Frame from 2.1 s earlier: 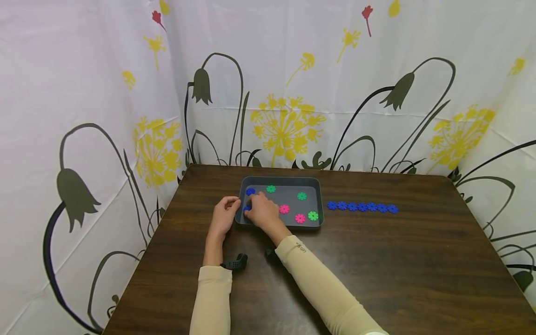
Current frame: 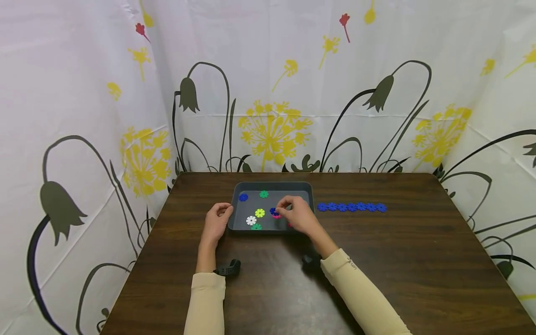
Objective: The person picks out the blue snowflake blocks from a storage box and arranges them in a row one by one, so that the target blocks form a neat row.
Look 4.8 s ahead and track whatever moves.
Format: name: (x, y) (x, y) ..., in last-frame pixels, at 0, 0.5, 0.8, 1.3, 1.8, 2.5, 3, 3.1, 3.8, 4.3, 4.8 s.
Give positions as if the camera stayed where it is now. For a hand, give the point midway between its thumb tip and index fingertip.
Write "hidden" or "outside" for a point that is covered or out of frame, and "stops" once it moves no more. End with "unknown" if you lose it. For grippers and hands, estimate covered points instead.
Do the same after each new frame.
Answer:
blue snowflake block: (274, 211) (291, 207) (301, 205) (330, 205) (359, 201) (387, 203) (391, 204) stops
right hand: (266, 210) (283, 205) (294, 203) (322, 203) (351, 199) (380, 201) (383, 203) (383, 204) (384, 203) (377, 199) (345, 190)

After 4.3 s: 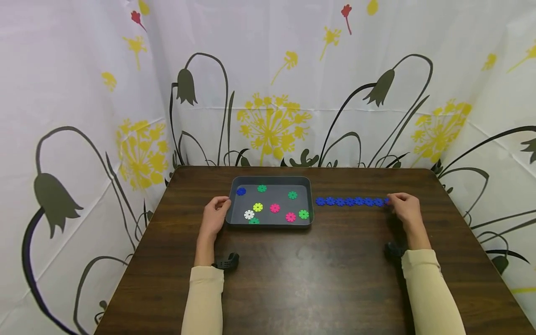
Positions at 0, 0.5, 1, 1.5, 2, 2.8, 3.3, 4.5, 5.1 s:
right hand: (375, 195) (344, 185) (310, 181) (286, 183) (278, 181) (249, 184) (235, 185) (232, 192) (234, 194)

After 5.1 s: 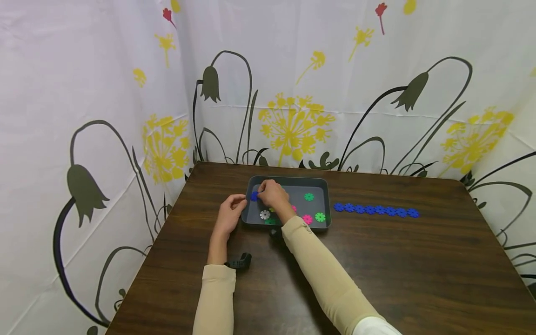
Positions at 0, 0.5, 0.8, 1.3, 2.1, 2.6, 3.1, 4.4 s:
blue snowflake block: (255, 195) (258, 198) (262, 197) (273, 195) (294, 193) (310, 193) (328, 190) (396, 195)
right hand: (250, 194) (253, 196) (257, 196) (268, 193) (288, 192) (304, 191) (322, 189) (389, 194)

